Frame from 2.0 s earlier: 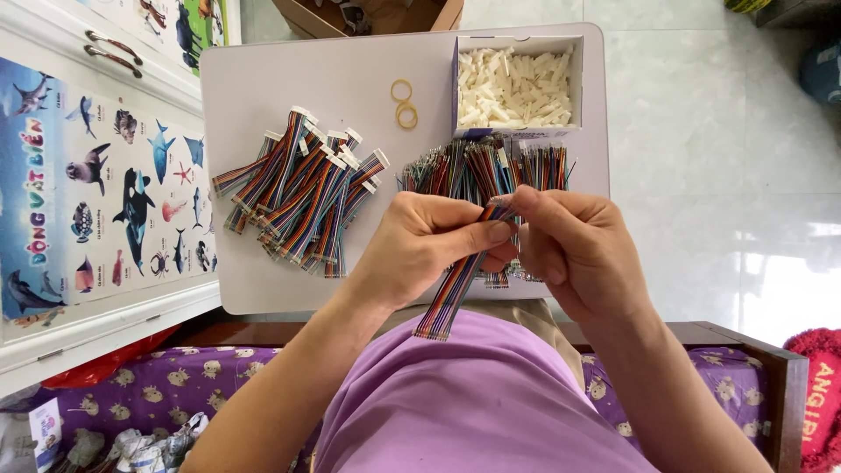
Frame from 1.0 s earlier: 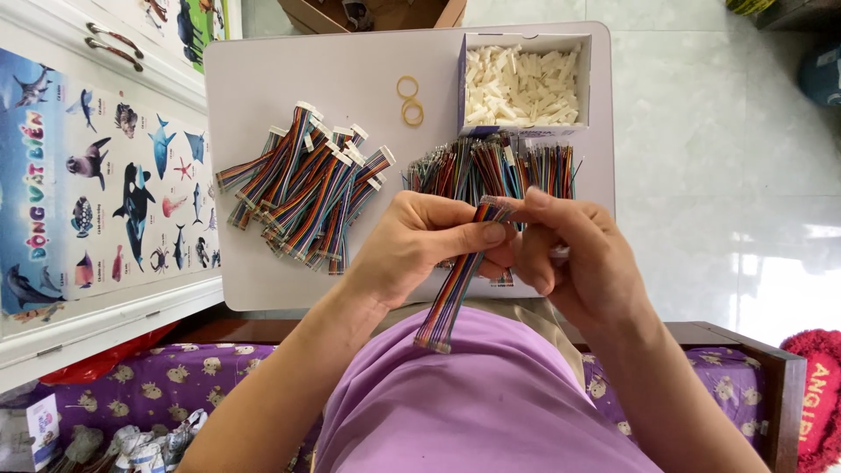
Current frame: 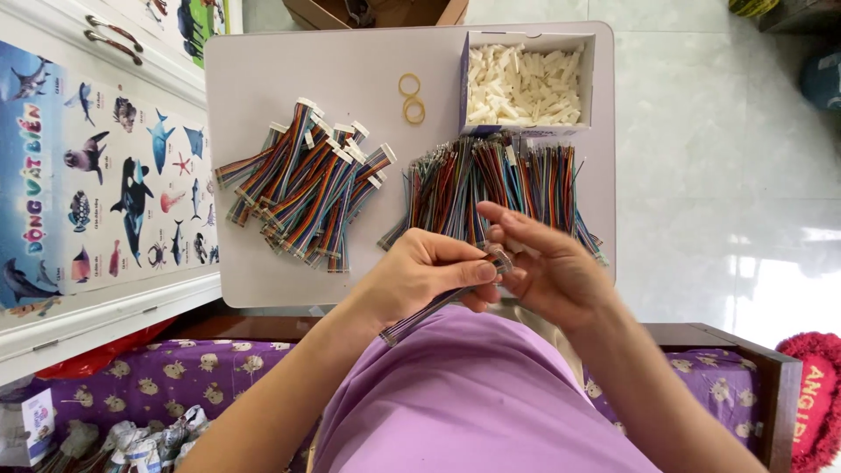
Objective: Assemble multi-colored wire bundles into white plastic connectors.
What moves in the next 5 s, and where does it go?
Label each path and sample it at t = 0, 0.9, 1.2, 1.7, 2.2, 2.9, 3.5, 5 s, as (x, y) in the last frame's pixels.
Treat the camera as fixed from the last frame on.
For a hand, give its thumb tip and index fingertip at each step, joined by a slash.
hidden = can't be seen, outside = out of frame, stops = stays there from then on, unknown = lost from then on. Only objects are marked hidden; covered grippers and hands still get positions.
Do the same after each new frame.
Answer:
rainbow ribbon cable: (444, 300) (402, 268) (410, 290) (426, 295) (417, 285) (415, 283) (415, 283) (426, 250)
white plastic connector: hidden hidden hidden (484, 255) (497, 258) (494, 250) (496, 242) (478, 228)
left hand: (486, 266)/(497, 270) (420, 222)/(433, 229) (450, 264)/(458, 274) (474, 275)/(487, 276) (475, 267)/(472, 281) (476, 264)/(469, 277) (479, 263)/(473, 273) (466, 247)/(453, 260)
right hand: (512, 223)/(488, 210) (448, 298)/(458, 299) (467, 272)/(457, 270) (493, 258)/(466, 242) (510, 253)/(488, 240) (507, 248)/(482, 231) (500, 244)/(492, 242) (483, 230)/(475, 228)

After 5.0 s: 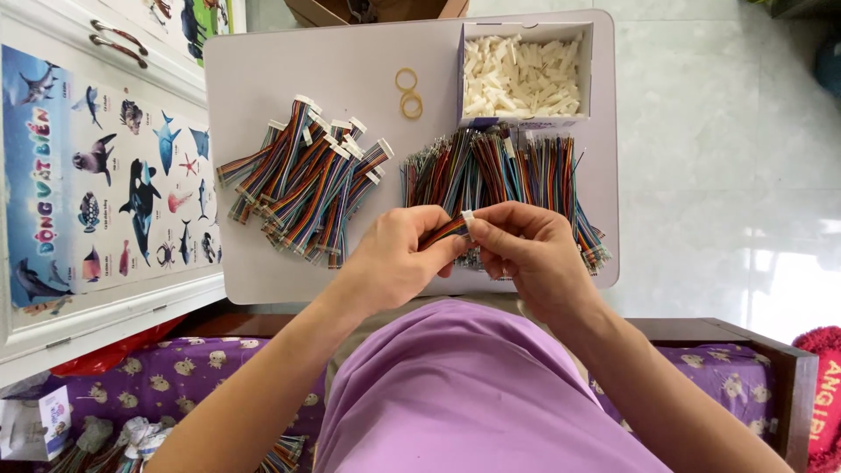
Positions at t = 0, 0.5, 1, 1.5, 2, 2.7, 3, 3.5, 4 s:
rainbow ribbon cable: (418, 246) (331, 187) stops
white plastic connector: (469, 222) (350, 124) stops
rainbow ribbon cable: hidden hidden (521, 204) (515, 202) (515, 182) (503, 177) (489, 173) (473, 193) (481, 257)
left hand: (462, 243)/(449, 256) (363, 155)/(342, 119) (496, 245)/(496, 236) (503, 247)/(503, 253) (517, 233)/(518, 233) (513, 235)/(523, 226) (511, 218)/(518, 223) (479, 165)/(489, 175) (518, 222)/(526, 223)
right hand: (479, 225)/(471, 224) (509, 264)/(555, 253) (529, 256)/(545, 260) (547, 240)/(539, 249) (529, 253)/(512, 260) (508, 265)/(493, 277) (510, 258)/(504, 277) (497, 275)/(481, 288) (543, 159)/(500, 190)

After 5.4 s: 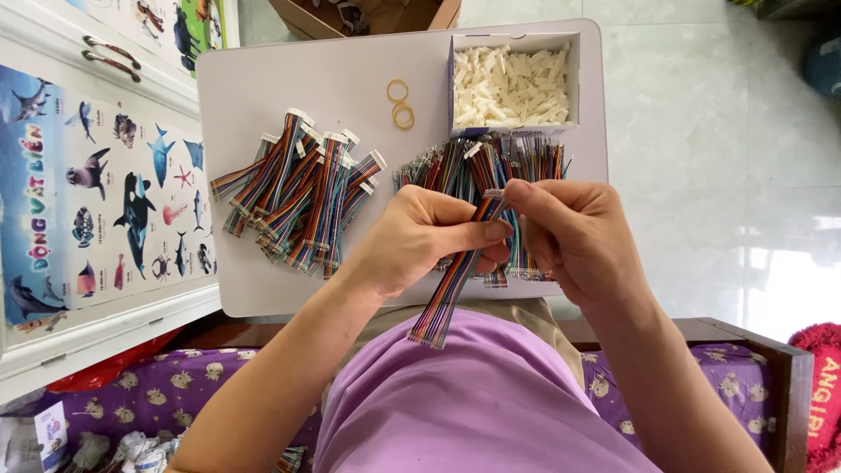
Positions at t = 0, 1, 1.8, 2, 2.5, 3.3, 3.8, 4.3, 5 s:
rainbow ribbon cable: (459, 269) (432, 267) (422, 281) (417, 275) (415, 274) (414, 273) (412, 273) (409, 272) (411, 279)
white plastic connector: hidden (498, 209) (494, 238) (499, 242) (497, 240) (499, 246) (496, 245) (494, 240) (482, 247)
left hand: (500, 229)/(502, 241) (469, 224)/(483, 229) (478, 244)/(487, 250) (478, 247)/(479, 262) (481, 248)/(481, 262) (476, 253)/(476, 268) (477, 252)/(477, 265) (477, 249)/(476, 260) (474, 251)/(473, 271)
right hand: (523, 184)/(509, 212) (510, 219)/(494, 190) (512, 234)/(495, 230) (517, 233)/(497, 228) (516, 232)/(496, 226) (515, 239)/(498, 231) (513, 240)/(496, 231) (507, 236)/(496, 230) (487, 251)/(481, 245)

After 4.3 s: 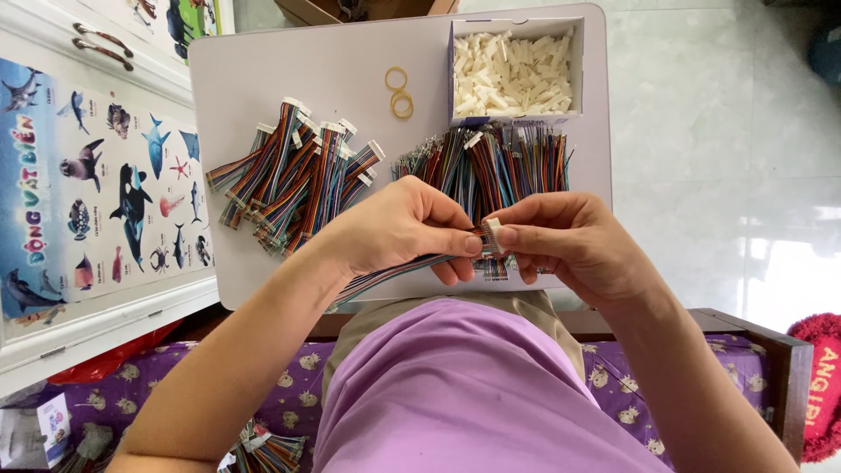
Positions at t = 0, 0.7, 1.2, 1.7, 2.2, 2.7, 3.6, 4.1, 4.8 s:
rainbow ribbon cable: (407, 267) (410, 274) (419, 236) (338, 186) (352, 179) stops
white plastic connector: (494, 234) (482, 241) (483, 220) (356, 134) (351, 125) stops
rainbow ribbon cable: hidden hidden hidden hidden (518, 202) (513, 201) (472, 205) (468, 267) (444, 250)
left hand: (478, 243)/(476, 255) (475, 246)/(473, 266) (472, 239)/(465, 245) (358, 152)/(358, 150) (473, 216)/(473, 201) (510, 233)/(512, 231) (471, 148)/(490, 149) (503, 222)/(512, 223) (480, 203)/(495, 209)
right hand: (508, 231)/(496, 225) (487, 246)/(481, 240) (494, 220)/(486, 215) (575, 191)/(576, 191) (519, 262)/(536, 273) (538, 256)/(507, 272) (497, 282)/(478, 283) (534, 167)/(508, 199) (530, 215)/(515, 154)

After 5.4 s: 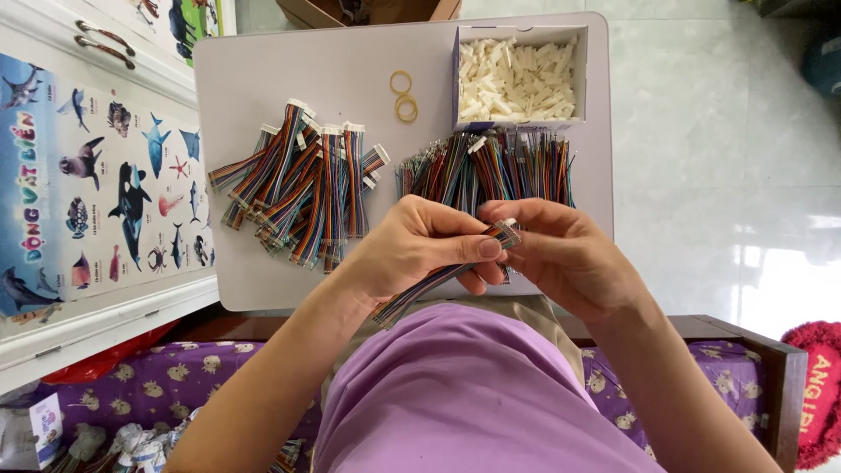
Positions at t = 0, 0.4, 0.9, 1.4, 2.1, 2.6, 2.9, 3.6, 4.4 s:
rainbow ribbon cable: (440, 275) (431, 281) (414, 273) stops
white plastic connector: (510, 229) (494, 240) (500, 245) (501, 243) (502, 245) (502, 246) (503, 243) (502, 251) (502, 251)
left hand: (489, 242)/(500, 248) (489, 251)/(500, 257) (481, 257)/(476, 272) (483, 256)/(476, 271) (484, 259)/(476, 272) (484, 258)/(478, 273) (485, 258)/(480, 272) stops
right hand: (519, 232)/(497, 212) (517, 245)/(497, 214) (519, 246)/(499, 230) stops

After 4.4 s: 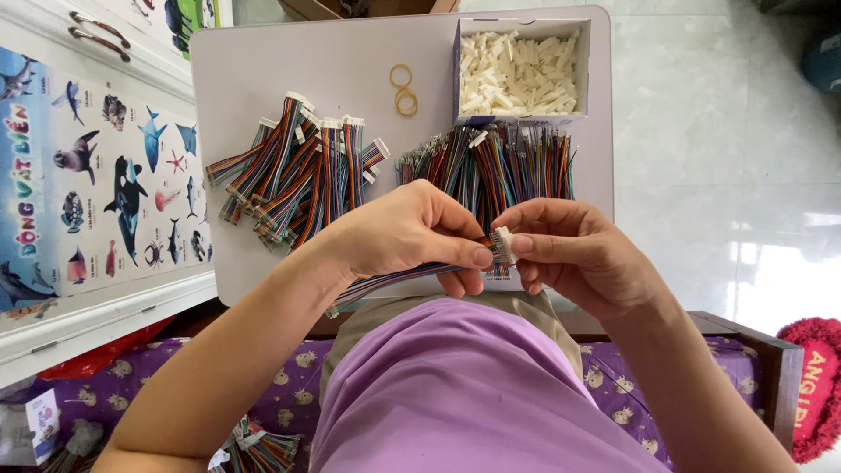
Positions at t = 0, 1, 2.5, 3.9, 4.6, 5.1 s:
rainbow ribbon cable: (410, 272) (418, 263) (454, 212) (293, 172) stops
white plastic connector: (503, 244) (485, 236) (496, 208) (326, 124) stops
left hand: (487, 255)/(486, 266) (471, 247)/(463, 266) (481, 240)/(469, 208) (414, 183)/(410, 178) (529, 215)/(528, 204) (483, 174)/(502, 203)
right hand: (524, 238)/(504, 224) (490, 238)/(482, 231) (507, 202)/(499, 195) (478, 59)/(482, 86) (602, 77)/(583, 85) (544, 241)/(521, 253)

